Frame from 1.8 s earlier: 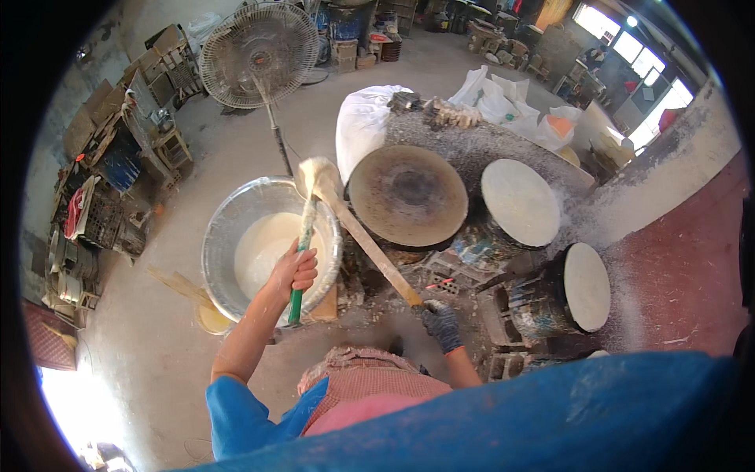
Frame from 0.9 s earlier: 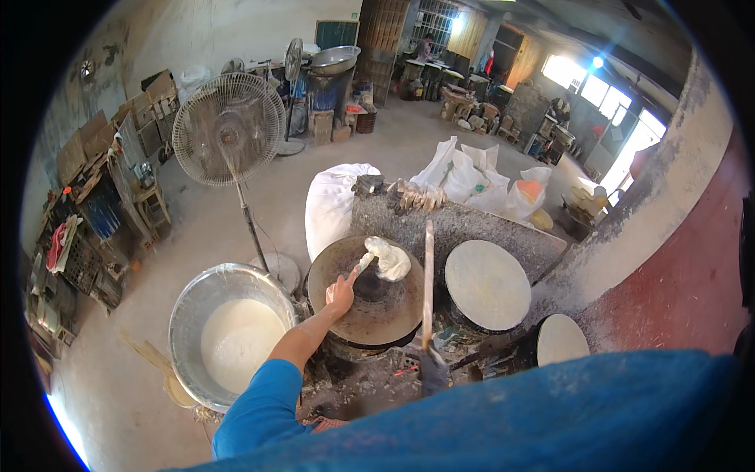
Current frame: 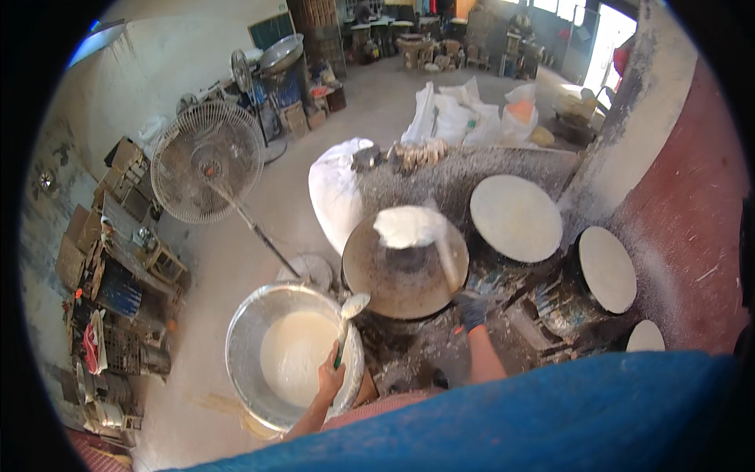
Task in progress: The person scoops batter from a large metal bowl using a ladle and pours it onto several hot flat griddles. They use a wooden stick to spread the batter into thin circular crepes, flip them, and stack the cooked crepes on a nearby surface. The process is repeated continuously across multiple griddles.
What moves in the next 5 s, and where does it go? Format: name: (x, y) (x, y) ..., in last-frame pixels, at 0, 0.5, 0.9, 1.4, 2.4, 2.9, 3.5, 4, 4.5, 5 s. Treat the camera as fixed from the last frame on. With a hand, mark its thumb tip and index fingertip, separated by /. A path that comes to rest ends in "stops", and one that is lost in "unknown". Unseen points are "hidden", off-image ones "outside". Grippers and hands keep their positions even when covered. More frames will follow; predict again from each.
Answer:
metal ladle with green handle: (343, 330) (347, 338) (352, 339) (334, 361) (335, 398) (337, 404) (309, 403) (309, 413) (335, 404) (360, 384)
long flat wooden stick: (446, 255) (403, 259) (409, 253) (414, 239) (378, 258) (376, 270) (408, 323) (388, 310) (447, 295) (443, 271)
left hand: (342, 365)/(336, 341) (349, 368)/(341, 345) (356, 370)/(346, 346) (355, 384)/(336, 370) (354, 414)/(347, 411) (356, 426)/(342, 413) (317, 428)/(311, 411) (318, 440)/(314, 414) (344, 429)/(341, 407) (361, 407)/(359, 402)
right hand: (446, 296)/(445, 295) (449, 284)/(448, 281) (453, 275)/(450, 274) (446, 248)/(447, 253) (429, 248)/(429, 249) (429, 255)/(430, 257) (441, 360)/(441, 350) (436, 349)/(437, 342) (458, 338)/(457, 335) (476, 329)/(479, 326)

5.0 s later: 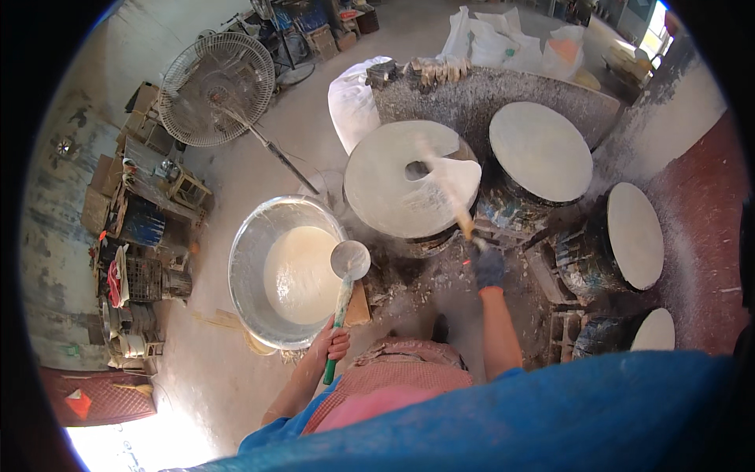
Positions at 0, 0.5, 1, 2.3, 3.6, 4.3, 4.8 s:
metal ladle with green handle: (342, 304) (341, 305) (322, 303) (348, 266) (550, 396) (522, 382) (468, 388)
long flat wooden stick: (449, 194) (467, 154) (419, 209) (407, 235) (548, 463) (514, 390) (510, 405)
left hand: (339, 329)/(339, 323) (350, 336)/(347, 316) (325, 324)/(324, 309) (356, 275)/(363, 269) (539, 399)/(546, 397) (511, 387)/(502, 391) (460, 404)/(465, 391)
right hand: (477, 263)/(482, 260) (473, 195)/(472, 195) (453, 261)/(453, 257) (448, 298)/(454, 289) outside (513, 431)/(514, 429) (517, 430)/(520, 430)

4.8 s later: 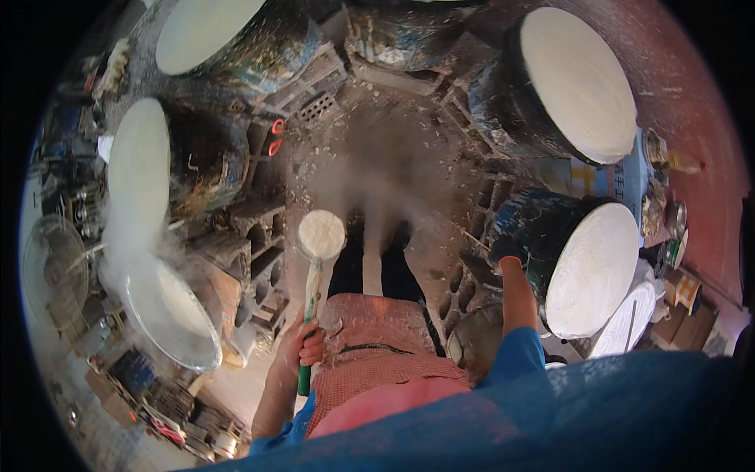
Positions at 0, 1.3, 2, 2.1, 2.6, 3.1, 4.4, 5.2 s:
metal ladle with green handle: (313, 295) (351, 239) (440, 108) (438, 122) (396, 152) (394, 126) (267, 109) (259, 97)
long flat wooden stick: (460, 231) (548, 206) (530, 175) (524, 153) (498, 96) (519, 80) outside (401, 7)
left hand: (313, 321)/(316, 298) (343, 258)/(344, 270) (433, 132)/(440, 119) (433, 144)/(438, 130) (389, 176)/(399, 162) (385, 146)/(395, 136) (259, 138)/(267, 129) (252, 125)/(253, 118)
right hand: (490, 253)/(495, 250) (526, 272)/(532, 269) (518, 267)/(534, 263) (532, 249)/(546, 243) (581, 145)/(582, 133) (564, 164)/(577, 153) outside (427, 75)/(437, 69)

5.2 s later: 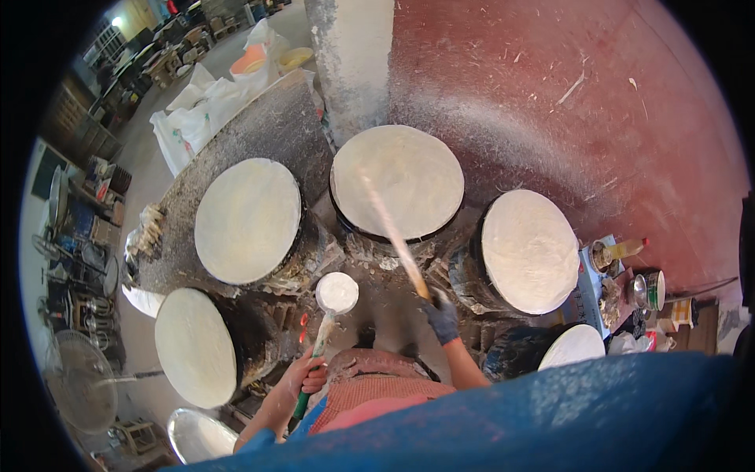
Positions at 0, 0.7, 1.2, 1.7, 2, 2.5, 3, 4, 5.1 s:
metal ladle with green handle: (321, 337) (360, 382) (396, 389) (449, 436) (443, 436) (418, 415) (414, 396) (415, 392) (458, 397)
long flat wooden stick: (396, 240) (440, 288) (495, 378) (579, 441) (611, 407) (623, 384) (652, 413) (604, 328) (543, 465)
large round thin crepe: (573, 349) (573, 349) (573, 349) (573, 349) (573, 349) (563, 370) (586, 385) (571, 374) (571, 374)
left hand: (321, 358)/(321, 353) (359, 410)/(362, 384) (382, 403)/(390, 398) (438, 446)/(450, 438) (430, 446)/(442, 439) (407, 426)/(419, 419) (405, 409)/(416, 400) (411, 406)/(420, 398) (443, 405)/(455, 400)
right hand: (422, 299)/(427, 288) (463, 351)/(473, 338) (467, 430)/(473, 428) (535, 455)/(530, 458) (575, 415)/(572, 417) (583, 409)/(582, 411) (594, 428)/(592, 428) (562, 363)/(559, 367) outside

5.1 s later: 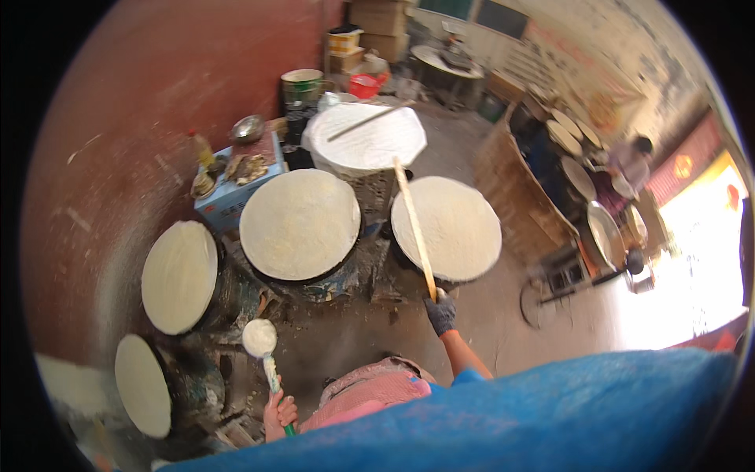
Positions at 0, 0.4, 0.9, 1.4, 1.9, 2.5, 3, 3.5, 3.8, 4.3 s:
metal ladle with green handle: (272, 376) (334, 386) (291, 428) (233, 441) (225, 435) (235, 421) (259, 356) (258, 363) (238, 394) (227, 428)
long flat wooden stick: (416, 231) (392, 221) (227, 215) (204, 203) (144, 198) (169, 130) (277, 81) (293, 102) (226, 177) (145, 213)
large round thin crepe: (179, 277) (179, 277) (179, 277) (179, 277) (175, 280) (167, 246) (361, 89) (302, 224) (278, 230) (278, 230)
left hand: (278, 392)/(278, 377) (341, 392)/(338, 380) (298, 426)/(296, 426) (244, 444)/(240, 444) (235, 440)/(229, 433) (247, 424)/(240, 420) (270, 369)/(264, 357) (266, 369)/(260, 358) (249, 399)/(241, 390) (237, 430)/(236, 430)
right hand: (427, 298)/(433, 292) (423, 286)/(425, 281) (291, 273)/(295, 271) (215, 243)/(224, 240) (174, 240)/(182, 233) (188, 184)/(190, 181) (345, 69)/(348, 69) (318, 151)/(322, 151) (195, 214)/(196, 216) (146, 254)/(146, 249)

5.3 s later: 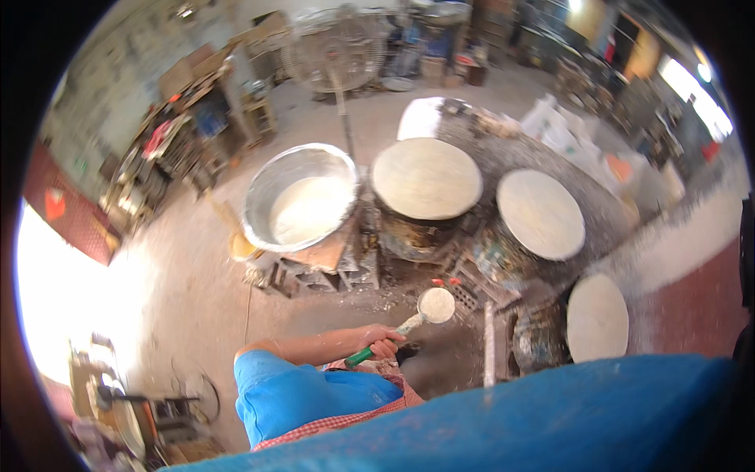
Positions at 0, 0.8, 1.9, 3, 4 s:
metal ladle with green handle: (405, 328) (286, 241) (221, 66) (543, 428) (584, 414)
long flat wooden stick: (490, 342) (319, 210) (319, 76) outside (565, 467)
left hand: (402, 333)/(397, 336) (290, 248)/(288, 249) (223, 81)/(227, 70) (534, 428)/(537, 431) (567, 405)/(588, 408)
right hand: (487, 414)/(491, 414) (341, 221)/(349, 224) (332, 145)/(337, 141) outside outside

